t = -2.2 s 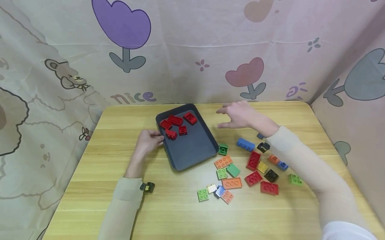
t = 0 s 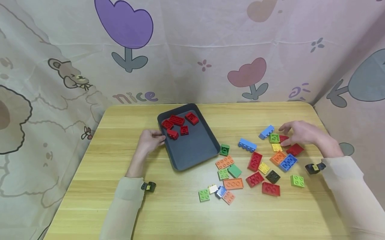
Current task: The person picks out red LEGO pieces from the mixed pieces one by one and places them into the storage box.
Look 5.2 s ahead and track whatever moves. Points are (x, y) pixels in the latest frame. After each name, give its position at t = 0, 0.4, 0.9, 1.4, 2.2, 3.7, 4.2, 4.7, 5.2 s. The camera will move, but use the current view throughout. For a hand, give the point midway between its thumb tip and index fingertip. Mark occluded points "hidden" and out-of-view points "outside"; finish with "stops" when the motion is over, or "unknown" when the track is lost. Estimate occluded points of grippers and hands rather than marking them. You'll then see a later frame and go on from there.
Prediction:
small red LEGO brick: (284, 139) (284, 139) (284, 139) (284, 138) (285, 135) (263, 128) (254, 126) (246, 125) (235, 121)
right hand: (278, 138) (279, 141) (280, 141) (279, 141) (281, 138) (259, 130) (251, 129) (242, 128) (232, 125)

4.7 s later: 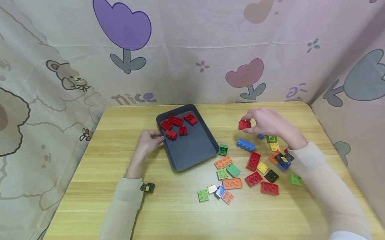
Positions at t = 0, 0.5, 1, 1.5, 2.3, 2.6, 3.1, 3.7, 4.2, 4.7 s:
small red LEGO brick: (244, 125) (234, 121) (224, 122) (217, 122) (205, 122) (199, 125) (195, 127) stops
right hand: (241, 128) (230, 125) (220, 126) (213, 126) (200, 125) (194, 127) (192, 130) stops

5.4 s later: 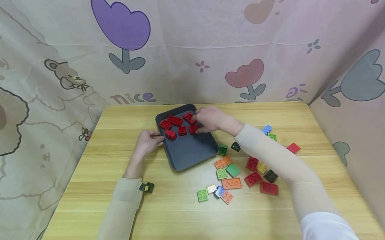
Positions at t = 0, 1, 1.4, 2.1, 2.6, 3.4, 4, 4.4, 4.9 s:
right hand: (192, 128) (207, 125) (217, 127) (237, 129) (245, 140) (251, 154) (250, 162) stops

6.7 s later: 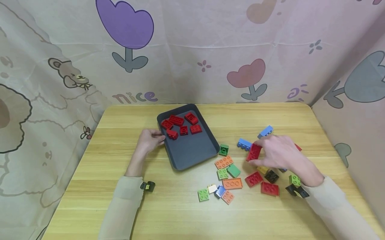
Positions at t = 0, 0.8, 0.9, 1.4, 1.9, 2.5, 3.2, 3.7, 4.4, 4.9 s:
long red LEGO brick: (254, 153) (237, 147) (235, 146) (222, 143) (212, 141) (200, 137) (189, 140) (183, 145) (178, 150) (177, 150)
right hand: (251, 156) (234, 149) (231, 149) (218, 145) (207, 144) (194, 138) (183, 142) (178, 147) (177, 153) (174, 153)

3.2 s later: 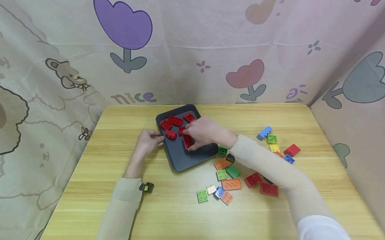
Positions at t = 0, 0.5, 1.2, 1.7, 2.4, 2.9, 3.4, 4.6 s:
long red LEGO brick: (188, 141) (182, 146) (177, 151) stops
right hand: (182, 143) (177, 148) (176, 154) (173, 154) (169, 152) (174, 151) (183, 147) (217, 150)

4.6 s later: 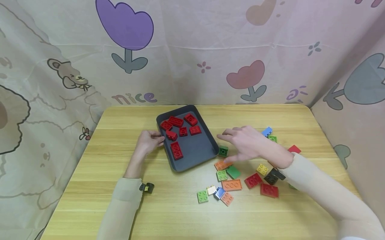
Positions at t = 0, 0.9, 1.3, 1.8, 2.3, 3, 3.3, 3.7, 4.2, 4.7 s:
medium red LEGO brick: (253, 181) (253, 181) (253, 181) (253, 181) (253, 181) (254, 181) (254, 181) (253, 181) (251, 175) (247, 168)
right hand: (217, 150) (235, 165) (242, 171) (244, 181) (244, 187) (247, 186) (247, 186) (246, 186) (244, 180) (240, 173)

